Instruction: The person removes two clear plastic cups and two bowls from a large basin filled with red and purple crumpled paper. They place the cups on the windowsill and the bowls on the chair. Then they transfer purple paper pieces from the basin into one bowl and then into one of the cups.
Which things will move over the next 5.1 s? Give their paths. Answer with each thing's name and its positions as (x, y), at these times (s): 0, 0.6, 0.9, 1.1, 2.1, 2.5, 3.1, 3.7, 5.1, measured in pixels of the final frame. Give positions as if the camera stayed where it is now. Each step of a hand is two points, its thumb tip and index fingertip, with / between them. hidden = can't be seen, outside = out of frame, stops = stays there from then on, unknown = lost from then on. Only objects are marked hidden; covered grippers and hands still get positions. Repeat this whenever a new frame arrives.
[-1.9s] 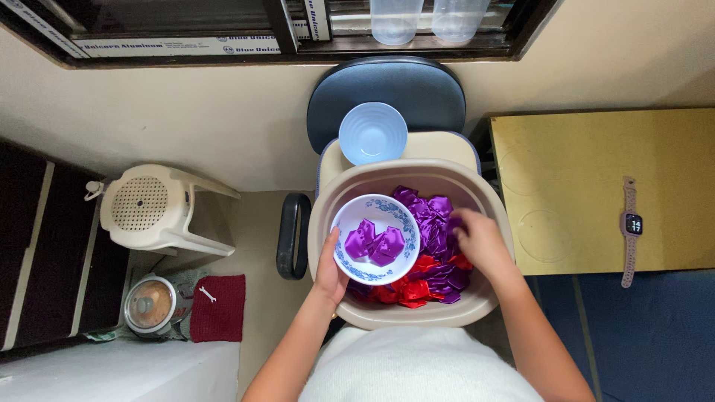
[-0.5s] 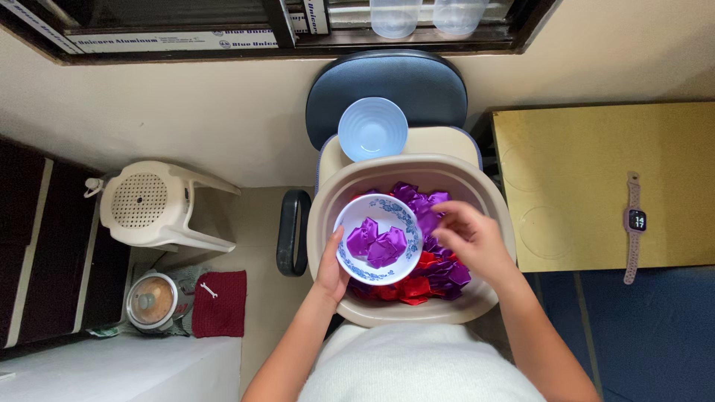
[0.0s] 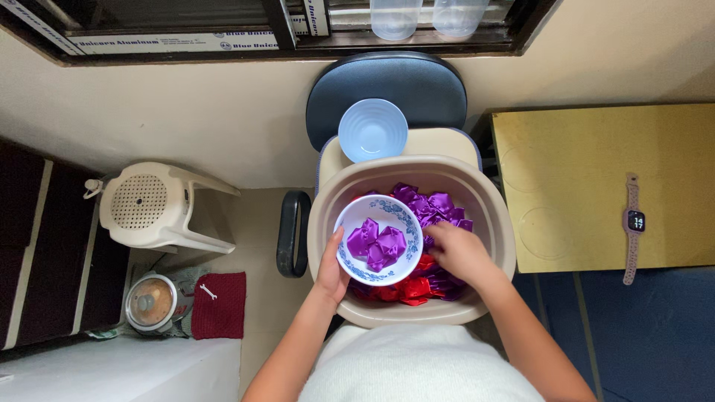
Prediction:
right hand: (435, 253)/(427, 236) (431, 242)/(435, 235) (436, 222)/(441, 216) (427, 227)/(428, 218) (438, 196)/(440, 188) (428, 201)/(427, 189) (431, 198)/(432, 188) (462, 220)/(454, 208) (446, 211)/(447, 202)

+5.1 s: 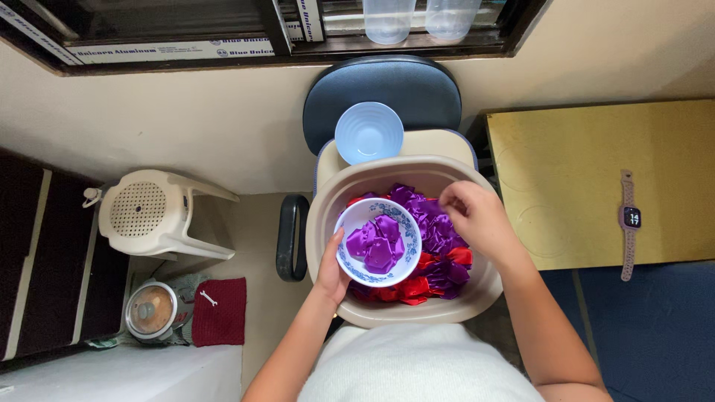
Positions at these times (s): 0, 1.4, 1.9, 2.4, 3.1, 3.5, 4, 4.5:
right hand: (444, 211)/(444, 202) (437, 214)/(430, 200) (454, 214)/(449, 208) (424, 217)/(417, 203) (440, 212)/(438, 202) (434, 208)/(430, 194) (452, 211)/(449, 205) (395, 219)/(394, 207)

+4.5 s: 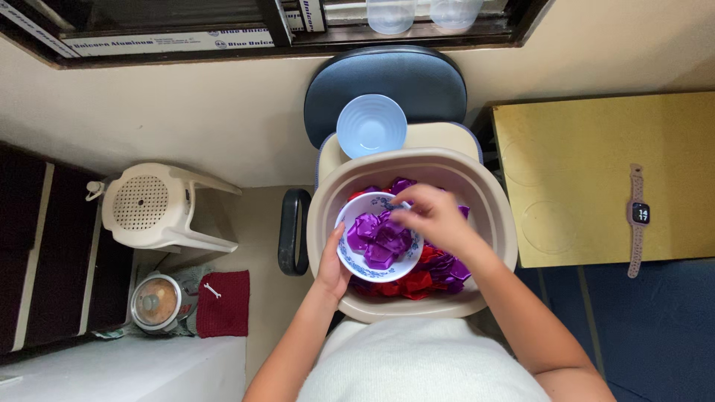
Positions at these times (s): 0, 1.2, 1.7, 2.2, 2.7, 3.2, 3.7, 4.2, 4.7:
right hand: (396, 216)/(395, 203) (415, 202)/(411, 190) (438, 206)/(433, 202) (399, 235)/(392, 226) (443, 216)/(434, 202) (431, 210)/(429, 195) (417, 208)/(414, 190) (443, 208)/(434, 203) (416, 221)/(410, 212)

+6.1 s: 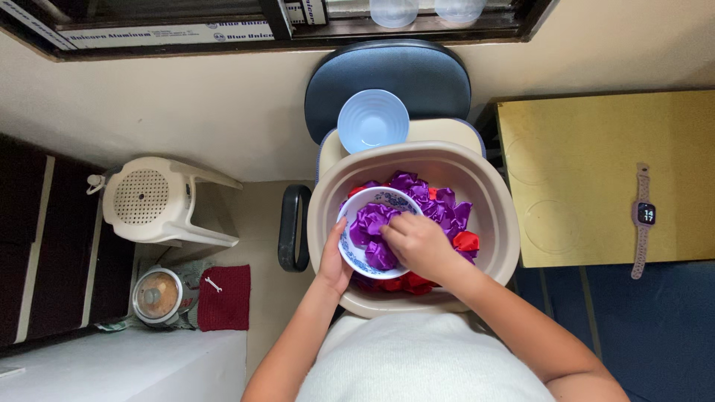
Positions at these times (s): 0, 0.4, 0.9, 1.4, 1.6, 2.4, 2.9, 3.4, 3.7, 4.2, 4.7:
white bowl with blue floral pattern: (380, 232) (381, 231) (346, 217) (334, 216) (334, 217) (341, 219) (338, 218) (341, 219) stops
bunch of purple paper pieces: (374, 233) (381, 234) (349, 221) (339, 220) (338, 221) (342, 225) (339, 223) (342, 225) stops
left hand: (340, 220)/(359, 215) (337, 220)/(357, 214) (298, 213)/(321, 202) (288, 215)/(312, 202) (287, 215)/(311, 202) (296, 213)/(322, 203) (293, 212)/(320, 202) (297, 211)/(324, 203) stops
right hand: (384, 237)/(382, 227) (422, 197)/(422, 182) (429, 208)/(427, 206) (410, 217)/(411, 210) (408, 202)/(408, 195) (403, 213)/(399, 197) (418, 199)/(407, 185) (393, 192)/(393, 176) (409, 215)/(409, 200) (425, 189)/(428, 185) (429, 197)/(432, 187)

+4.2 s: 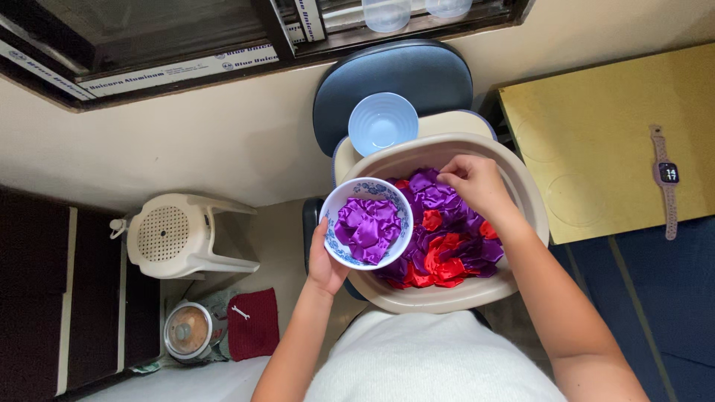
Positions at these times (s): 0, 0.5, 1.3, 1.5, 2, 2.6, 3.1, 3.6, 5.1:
right hand: (442, 179)/(444, 174) (448, 186)/(449, 176) (448, 181)/(447, 171) (442, 211)/(436, 201) (447, 195)/(440, 190) (415, 201)/(413, 193) (445, 183)/(438, 180) (400, 200)/(397, 183) (446, 169)/(446, 162)

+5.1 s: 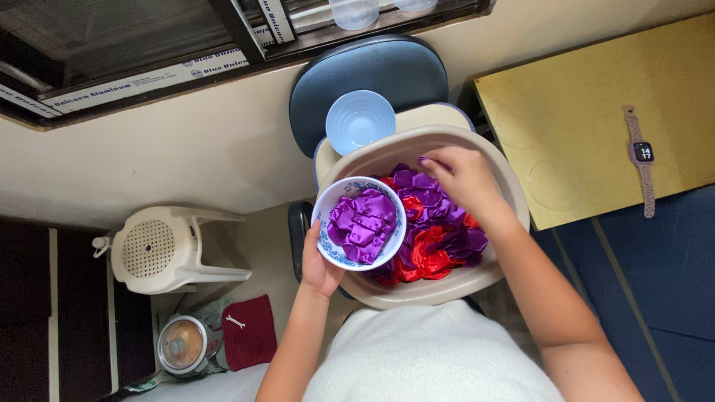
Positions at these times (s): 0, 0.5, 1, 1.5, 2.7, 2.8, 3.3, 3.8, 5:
white bowl with blue floral pattern: (359, 223) (365, 227) (375, 219) (395, 184) (351, 213) (338, 212) (310, 219) (322, 214) (363, 177)
clear plastic cup: (416, 4) (416, 4) (416, 4) (416, 4) (448, 175) (433, 191) (400, 256) (365, 243) (365, 243)
bunch of purple paper pieces: (362, 226) (355, 231) (372, 220) (393, 187) (349, 215) (336, 213) (308, 222) (318, 217) (359, 190)
left hand: (315, 221)/(338, 209) (321, 221)/(345, 210) (331, 215)/(355, 200) (351, 162)/(374, 147) (304, 222)/(322, 199) (290, 224)/(311, 199) (259, 232)/(283, 206) (270, 218)/(297, 198) (315, 180)/(338, 160)
right hand: (423, 165)/(423, 159) (373, 254)/(359, 235) (415, 165)/(414, 147) (407, 42)/outside (442, 213)/(473, 149) (433, 232)/(453, 168) (416, 255)/(399, 206) (437, 206)/(415, 190) (402, 211)/(375, 188)

